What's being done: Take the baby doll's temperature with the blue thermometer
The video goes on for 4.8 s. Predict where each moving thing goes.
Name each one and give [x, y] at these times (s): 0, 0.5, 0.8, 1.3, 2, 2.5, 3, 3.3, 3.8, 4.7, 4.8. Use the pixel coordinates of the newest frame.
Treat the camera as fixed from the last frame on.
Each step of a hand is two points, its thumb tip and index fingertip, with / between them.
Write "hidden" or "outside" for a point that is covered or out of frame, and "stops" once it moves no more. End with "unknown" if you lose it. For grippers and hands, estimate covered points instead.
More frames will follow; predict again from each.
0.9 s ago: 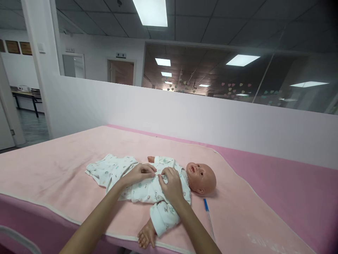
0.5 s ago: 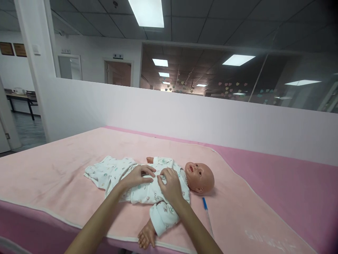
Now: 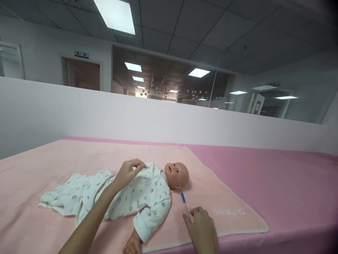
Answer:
clear thermometer with blue end: [187, 209] [164, 170] [156, 160] [160, 157] [168, 152] [186, 206] [190, 205] stops
left hand: [145, 165]/[147, 170] [151, 161]/[153, 167] [148, 158]/[144, 167] [141, 157]/[145, 162] [144, 160]/[147, 165] [157, 173]/[157, 174] [158, 176]/[160, 178] [157, 173]/[158, 176] [156, 176]/[159, 175] [149, 175]/[145, 181] [149, 174]/[146, 180]
right hand: [189, 213]/[190, 216] [171, 172]/[169, 175] [159, 157]/[157, 160] [162, 130]/[161, 132] [152, 148]/[147, 165] [181, 199]/[176, 199] [182, 188]/[174, 183] [164, 168]/[157, 164] [161, 169]/[154, 167] [150, 176]/[146, 177] [149, 177]/[147, 178]

